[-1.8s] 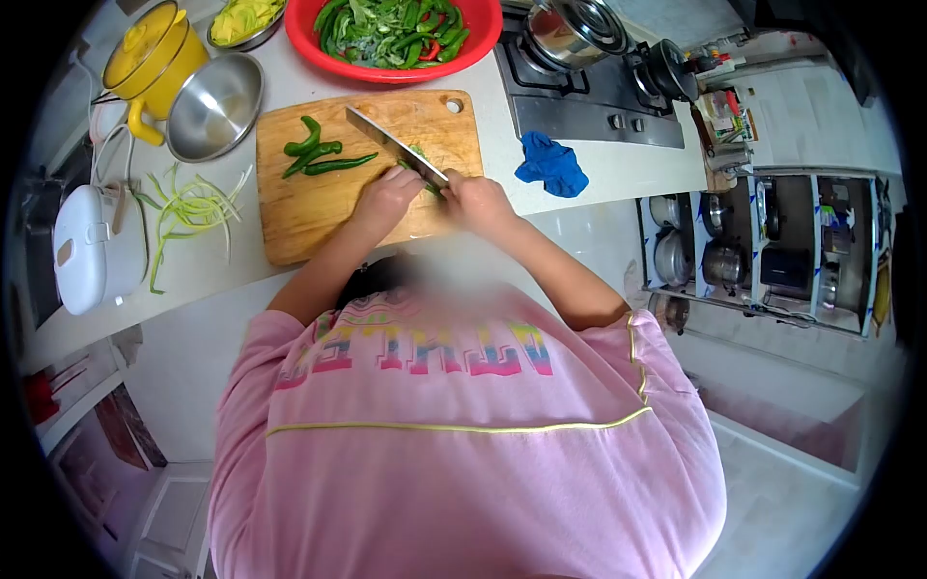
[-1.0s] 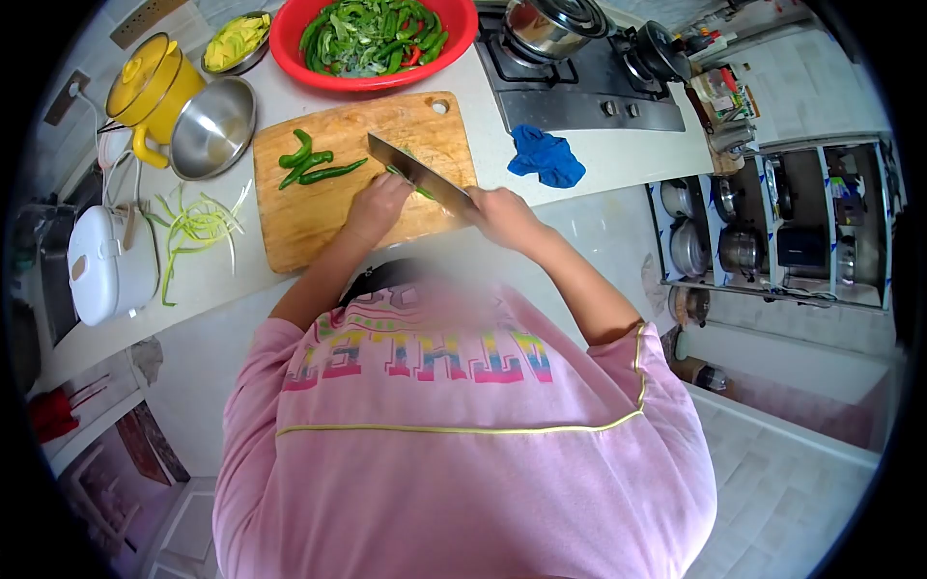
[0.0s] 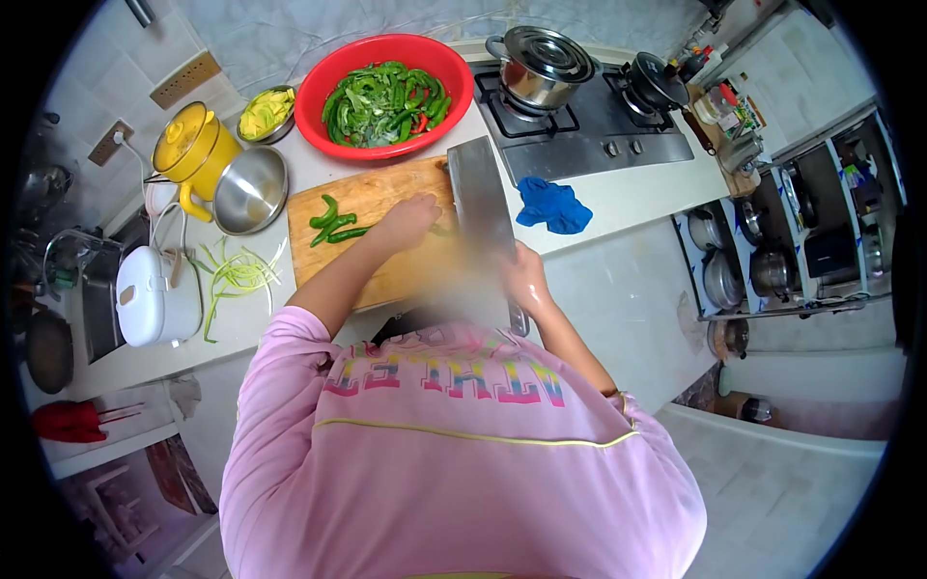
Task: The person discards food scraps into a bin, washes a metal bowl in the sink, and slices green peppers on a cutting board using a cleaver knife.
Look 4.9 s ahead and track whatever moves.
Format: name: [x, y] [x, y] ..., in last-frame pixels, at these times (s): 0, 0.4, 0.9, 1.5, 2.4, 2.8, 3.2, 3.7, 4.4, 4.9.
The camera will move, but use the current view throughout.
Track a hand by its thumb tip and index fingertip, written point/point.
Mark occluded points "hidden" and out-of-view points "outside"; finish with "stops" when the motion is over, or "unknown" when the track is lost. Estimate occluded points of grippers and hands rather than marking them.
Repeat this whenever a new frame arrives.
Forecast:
steel cleaver: [479, 195] [491, 200] [450, 207] [409, 225] [409, 222] [400, 214] [391, 216] [404, 219] [402, 218] [398, 201]
long straight green pepper: [348, 234] [348, 234] [358, 230] [412, 242] stops
left hand: [420, 226]/[430, 221] [399, 111]/[405, 89] [348, 241]/[349, 233] [399, 252]/[406, 243] stops
right hand: [494, 254]/[493, 251] [500, 257]/[500, 250] [469, 260]/[469, 255] [460, 256]/[464, 250] [457, 255]/[461, 244] [446, 247]/[453, 242] [440, 246]/[444, 238] [453, 248]/[463, 246] [451, 248]/[463, 245] [436, 239]/[445, 235]

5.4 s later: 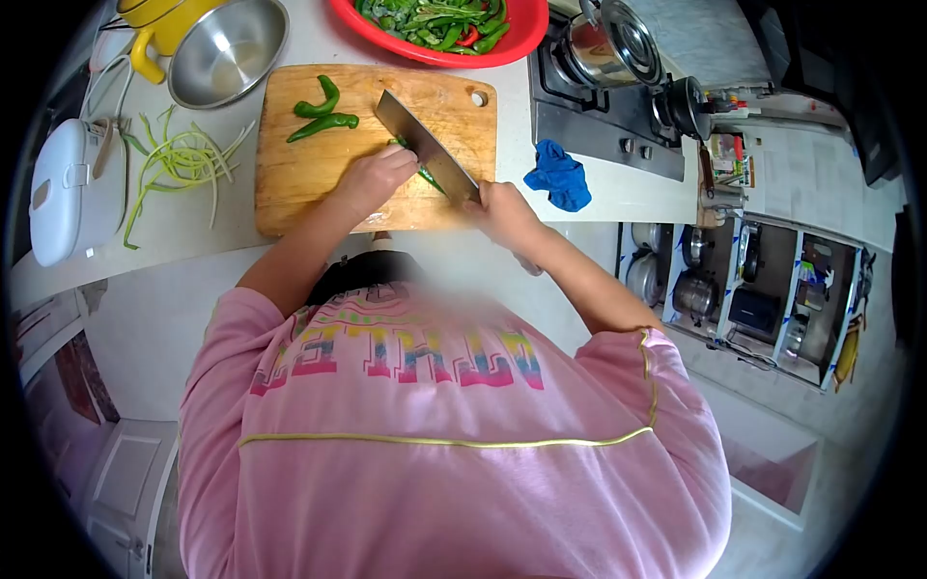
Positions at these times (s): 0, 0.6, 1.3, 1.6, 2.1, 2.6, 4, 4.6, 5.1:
steel cleaver: [427, 146] [429, 129] [399, 124] [462, 114] [422, 140] [418, 137] [469, 137] [390, 166] [364, 135]
long straight green pepper: [422, 171] [421, 167] [412, 161] [426, 156] [414, 164] [427, 156] [430, 148] stops
slightly bent green pepper: [322, 124] [322, 124] [322, 124] [322, 124] [322, 124] [322, 124] [329, 137] [363, 174] [362, 172]
left hand: [401, 174]/[415, 168] [401, 177]/[413, 172] [400, 178]/[415, 172] [398, 179]/[411, 174] [388, 165]/[402, 158] [394, 160]/[405, 151] [336, 149]/[345, 137] [374, 197]/[379, 190] [365, 200]/[377, 187]
right hand: [463, 207]/[479, 208] [461, 192]/[472, 192] [439, 181]/[449, 179] [480, 182]/[483, 182] [457, 205]/[467, 206] [458, 198]/[469, 200] [484, 206]/[484, 211] [441, 219]/[452, 220] [410, 195]/[421, 193]

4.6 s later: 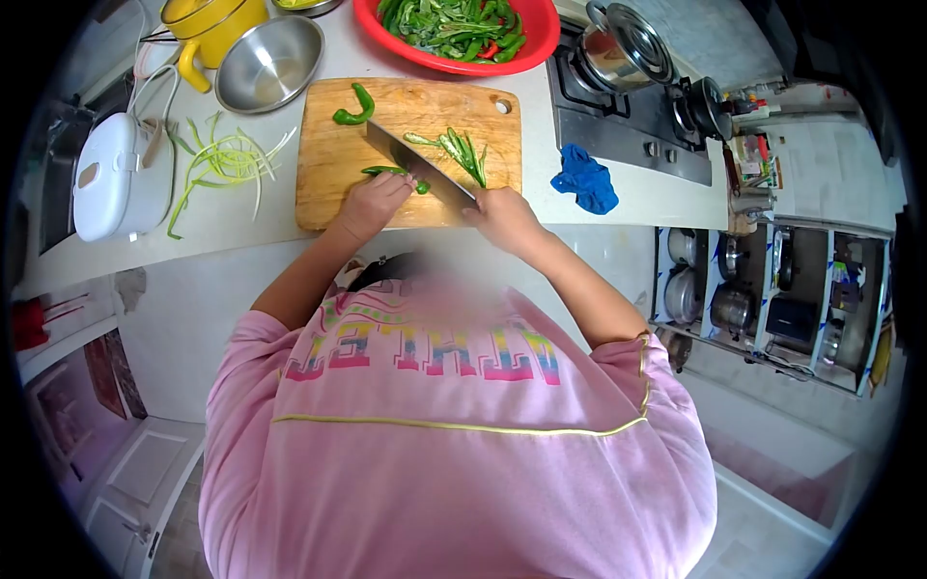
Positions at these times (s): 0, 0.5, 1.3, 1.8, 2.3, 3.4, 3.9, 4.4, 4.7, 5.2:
steel cleaver: [420, 165] [396, 137] [399, 137] [398, 161] [397, 132] [387, 140] [397, 169] [392, 165] [394, 137] [497, 124]
slightly bent green pepper: [395, 174] [393, 173] [392, 173] [397, 176] [396, 175] [392, 179] [389, 184] [397, 175] [391, 173] [428, 147]
curved green pepper: [361, 110] [361, 110] [361, 110] [361, 110] [361, 110] [361, 110] [361, 110] [361, 110] [361, 110] [383, 78]
left hand: [406, 193]/[410, 187] [397, 197]/[409, 185] [392, 200]/[403, 188] [387, 194]/[397, 180] [382, 189]/[392, 178] [374, 187]/[384, 175] [381, 200]/[390, 189] [381, 195]/[391, 187] [384, 196]/[393, 190] [392, 107]/[399, 91]
right hand: [469, 213]/[480, 215] [439, 190]/[450, 189] [438, 193]/[452, 192] [452, 205]/[464, 205] [433, 186]/[445, 189] [423, 192]/[436, 194] [443, 219]/[458, 223] [446, 208]/[452, 208] [439, 192]/[447, 190] [512, 192]/[519, 201]

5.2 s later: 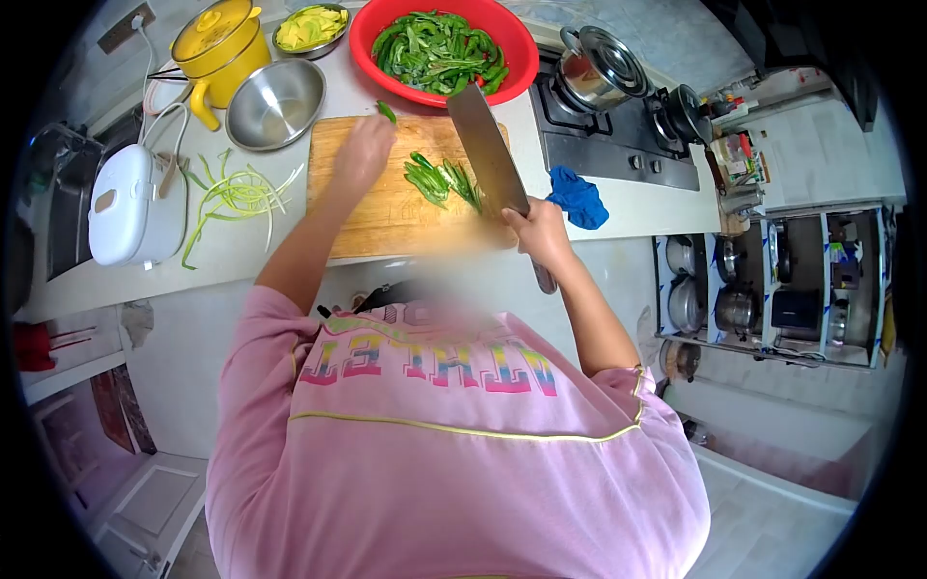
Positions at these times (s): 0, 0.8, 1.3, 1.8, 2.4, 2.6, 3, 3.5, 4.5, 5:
steel cleaver: [487, 151] [434, 185] [418, 179] [372, 140] [395, 154] [410, 155] [416, 173] [403, 171] [413, 180] [395, 184]
curved green pepper: [381, 116] [378, 194] [372, 198] [376, 198] [377, 195] [375, 189] [379, 196] [393, 199] [403, 194] [396, 184]
left hand: [391, 142]/[397, 127] [353, 189]/[354, 168] [363, 216]/[374, 202] [368, 219]/[375, 211] [377, 214]/[375, 203] [377, 205]/[370, 192] [368, 195]/[356, 189] [381, 212]/[387, 205] [389, 210]/[403, 197] [392, 207]/[404, 198]
right hand: [505, 212]/[513, 220] [466, 241]/[470, 237] [452, 232]/[460, 235] [420, 192]/[429, 197] [430, 207]/[442, 214] [443, 213]/[453, 215] [442, 229]/[448, 236] [437, 224]/[449, 225] [455, 225]/[465, 228] [452, 231]/[452, 227]

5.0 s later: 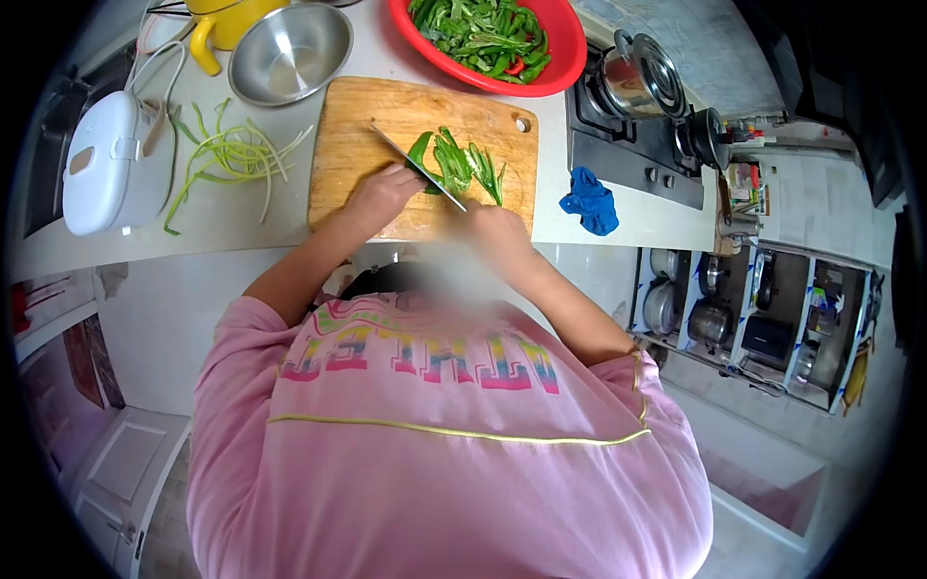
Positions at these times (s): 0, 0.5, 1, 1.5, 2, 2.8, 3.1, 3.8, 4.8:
steel cleaver: [419, 165] [432, 140] [404, 147] [398, 151] [421, 165] [508, 156] [454, 154] [361, 155] [436, 134]
curved green pepper: [420, 165] [422, 175] [424, 168] [427, 165] [425, 166] [433, 149] [391, 187] [387, 192] [390, 178]
left hand: [412, 189]/[426, 181] [406, 195]/[420, 187] [408, 195]/[422, 187] [410, 192]/[422, 183] [406, 196]/[419, 187] [414, 139]/[421, 133] [378, 199]/[388, 189] [375, 194]/[388, 180] [383, 189]/[397, 179]
right hand: [474, 227]/[475, 223] [470, 203]/[479, 205] [450, 202]/[455, 201] [443, 205]/[454, 205] [466, 221]/[475, 220] [510, 222]/[508, 226] [472, 222]/[477, 227] [420, 204]/[427, 203] [454, 199]/[459, 203]

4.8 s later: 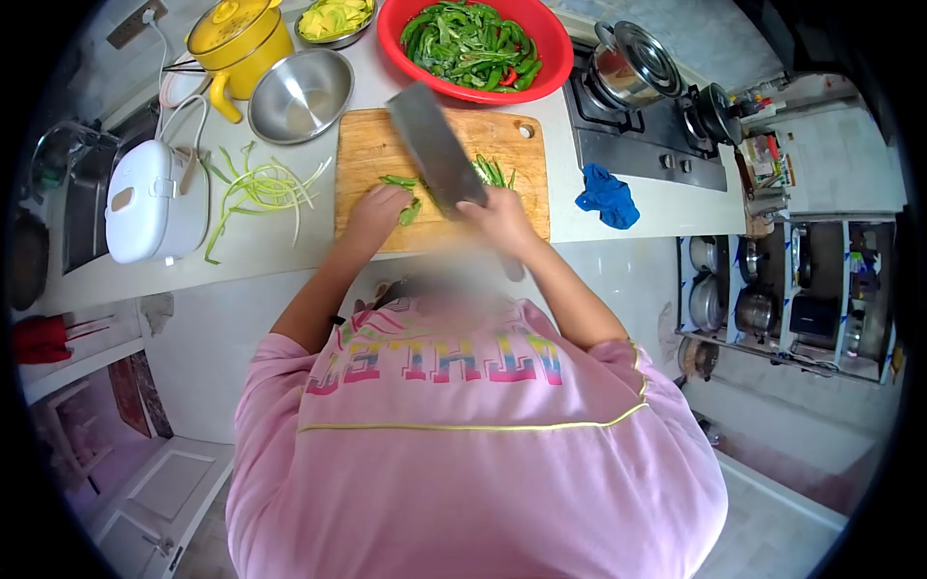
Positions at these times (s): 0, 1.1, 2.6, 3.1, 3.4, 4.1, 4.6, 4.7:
steel cleaver: [436, 149] [495, 169] [547, 180] [541, 179] [540, 182] [540, 173] [532, 158] [532, 158]
curved green pepper: [404, 195] [475, 154] hidden hidden hidden hidden hidden hidden
left hand: [399, 207]/[411, 195] [495, 187]/[485, 154] [459, 120]/[461, 102] [460, 122]/[445, 116] [457, 117]/[443, 99] [478, 93]/[474, 85] [489, 51]/[486, 49] [466, 45]/[463, 45]
right hand: [461, 206]/[467, 210] [494, 232]/[492, 230] [551, 216]/[546, 212] [538, 216]/[533, 215] [537, 217]/[534, 215] [534, 210]/[531, 209] [530, 195]/[525, 194] [531, 195]/[525, 195]

